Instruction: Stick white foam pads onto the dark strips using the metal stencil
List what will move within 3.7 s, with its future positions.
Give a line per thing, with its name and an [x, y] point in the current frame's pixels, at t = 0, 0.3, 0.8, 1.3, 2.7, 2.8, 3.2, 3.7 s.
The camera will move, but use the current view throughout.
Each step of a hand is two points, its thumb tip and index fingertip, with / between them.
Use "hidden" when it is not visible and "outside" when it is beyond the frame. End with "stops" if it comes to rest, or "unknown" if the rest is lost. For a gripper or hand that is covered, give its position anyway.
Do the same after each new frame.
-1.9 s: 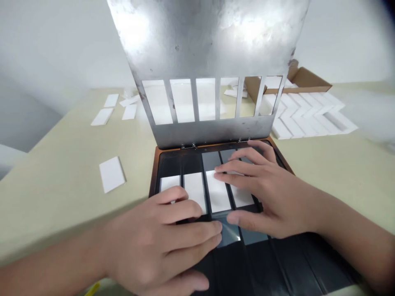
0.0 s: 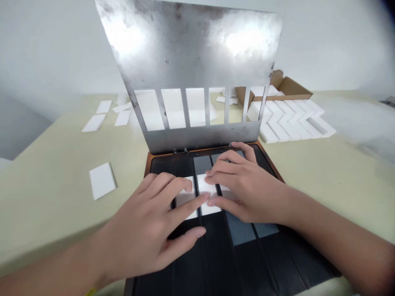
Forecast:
left hand: [192, 223]/[208, 198] [197, 241]/[213, 225] [200, 234]/[216, 209] [201, 238]/[215, 210] [196, 234]/[212, 214] [203, 233]/[212, 218] [224, 216]/[218, 218] [229, 256]/[246, 243]
right hand: [210, 201]/[210, 187] [212, 193]/[211, 188] [210, 188]/[204, 165] [212, 184]/[209, 179] [215, 199]/[223, 206] [219, 183]/[226, 193] [240, 167]/[230, 160] [237, 212]/[227, 173]

